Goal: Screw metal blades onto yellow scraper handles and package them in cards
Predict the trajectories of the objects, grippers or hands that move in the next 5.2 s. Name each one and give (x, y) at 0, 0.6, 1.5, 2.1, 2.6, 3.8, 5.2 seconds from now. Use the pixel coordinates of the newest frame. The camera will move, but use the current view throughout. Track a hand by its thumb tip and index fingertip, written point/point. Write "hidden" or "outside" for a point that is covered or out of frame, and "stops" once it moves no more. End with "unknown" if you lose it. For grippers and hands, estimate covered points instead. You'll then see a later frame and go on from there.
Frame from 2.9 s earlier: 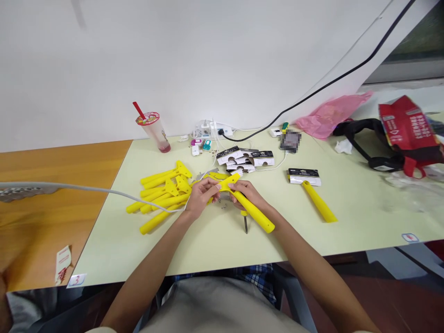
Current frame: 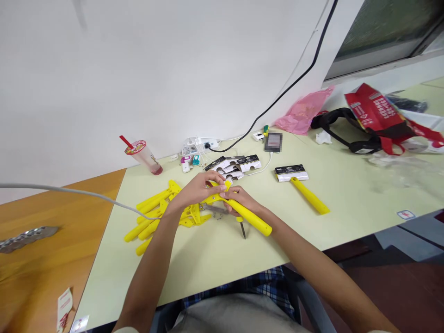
yellow scraper handle: (243, 210) (240, 213) (243, 205) (239, 198) (224, 184) (191, 206) (196, 209)
green and yellow screwdriver: (239, 218) (237, 221) (237, 212) (243, 207) (240, 209) (215, 187) (212, 169)
left hand: (227, 186)/(224, 189) (225, 192)/(225, 186) (217, 190)/(226, 178) (238, 205)/(235, 177) (223, 204)/(231, 175) (194, 203)/(193, 184) (200, 207)/(199, 188)
right hand: (218, 194)/(227, 206) (215, 199)/(225, 211) (223, 182)/(230, 194) (231, 177)/(235, 189) (225, 186)/(228, 192) (212, 194)/(211, 188) (213, 173)/(213, 168)

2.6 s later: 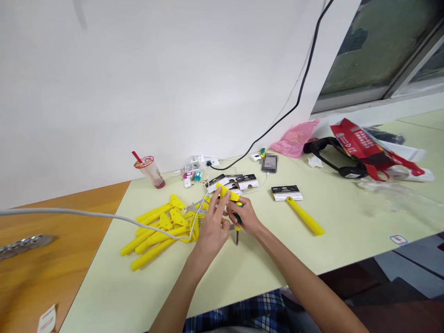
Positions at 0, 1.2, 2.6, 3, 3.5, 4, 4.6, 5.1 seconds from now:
yellow scraper handle: (223, 200) (191, 220) (196, 223) stops
green and yellow screwdriver: (237, 225) (215, 202) (214, 185) (208, 182) stops
left hand: (222, 219)/(231, 191) (194, 217)/(195, 198) (200, 221)/(200, 203) stops
right hand: (225, 202)/(227, 208) (212, 208)/(211, 203) (214, 188)/(214, 184) (208, 187)/(207, 183) stops

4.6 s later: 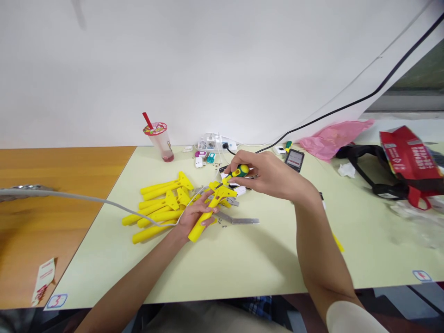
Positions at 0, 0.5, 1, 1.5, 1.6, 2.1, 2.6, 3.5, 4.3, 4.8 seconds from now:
green and yellow screwdriver: (234, 173) (235, 173) (235, 174) (231, 174) (227, 174) (219, 174) (218, 173) (218, 173) (217, 173) (215, 177)
right hand: (233, 179)/(232, 175) (233, 178)/(232, 174) (232, 179)/(232, 175) (227, 178)/(226, 177) (220, 176)/(222, 178) (223, 176)/(213, 175) (222, 178)/(210, 176) (216, 179)/(208, 175) (216, 180)/(207, 173) (215, 180)/(202, 173)

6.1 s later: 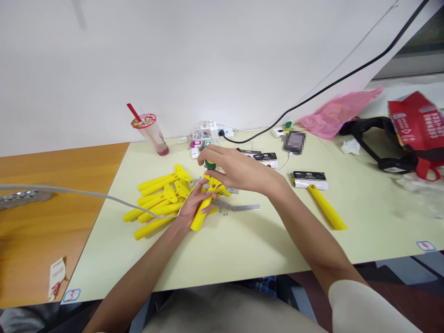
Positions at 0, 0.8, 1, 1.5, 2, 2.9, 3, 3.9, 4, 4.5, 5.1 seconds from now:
green and yellow screwdriver: (210, 166) (211, 177) (212, 186) (213, 189) (214, 191) (239, 158) (238, 158) (234, 162) (234, 162) (228, 160) (220, 160)
right hand: (216, 169)/(203, 169) (207, 182)/(200, 180) (212, 194)/(209, 193) (216, 198)/(213, 198) (215, 201)/(212, 199) (235, 167)/(233, 162) (235, 167)/(231, 163) (229, 172)/(227, 167) (229, 172)/(227, 167) (221, 168)/(220, 163) (217, 166)/(209, 162)

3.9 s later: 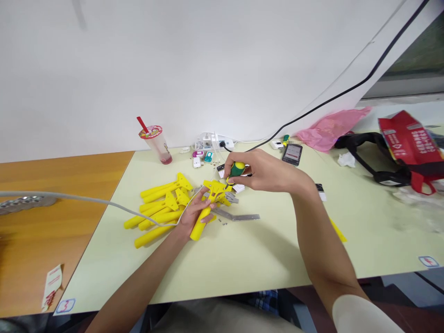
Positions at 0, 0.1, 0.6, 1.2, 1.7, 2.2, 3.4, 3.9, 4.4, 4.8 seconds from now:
green and yellow screwdriver: (234, 172) (234, 172) (229, 170) (221, 170) (222, 170) (221, 171) (220, 169) (225, 171) (233, 185) (237, 190)
right hand: (230, 182)/(228, 177) (229, 181)/(227, 177) (222, 177)/(222, 173) (218, 175)/(211, 171) (217, 175)/(214, 173) (213, 179)/(213, 176) (223, 176)/(213, 172) (226, 178)/(218, 172) (235, 190)/(228, 189) (240, 191)/(237, 193)

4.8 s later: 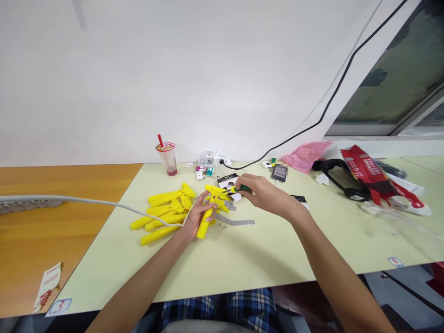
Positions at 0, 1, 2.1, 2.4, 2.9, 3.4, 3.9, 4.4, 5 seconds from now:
yellow scraper handle: (209, 213) (209, 214) (211, 215) (211, 218) (211, 216) (212, 217) (214, 220) stops
green and yellow screwdriver: (238, 189) (229, 183) (227, 180) (230, 185) (235, 192) (241, 192) (241, 192) (232, 185) (238, 182)
left hand: (214, 205)/(209, 192) (217, 205)/(213, 195) (218, 209)/(214, 196) (218, 211)/(215, 196) (218, 210)/(216, 194) (220, 209)/(218, 195) (223, 211)/(221, 198) (223, 210)/(219, 200) (219, 211)/(218, 204)
right hand: (240, 190)/(238, 192) (231, 185)/(226, 186) (223, 186)/(221, 181) (225, 187)/(226, 186) (229, 195)/(235, 194) (256, 194)/(237, 192) (251, 195)/(239, 194) (234, 181)/(233, 185) (246, 179)/(239, 178)

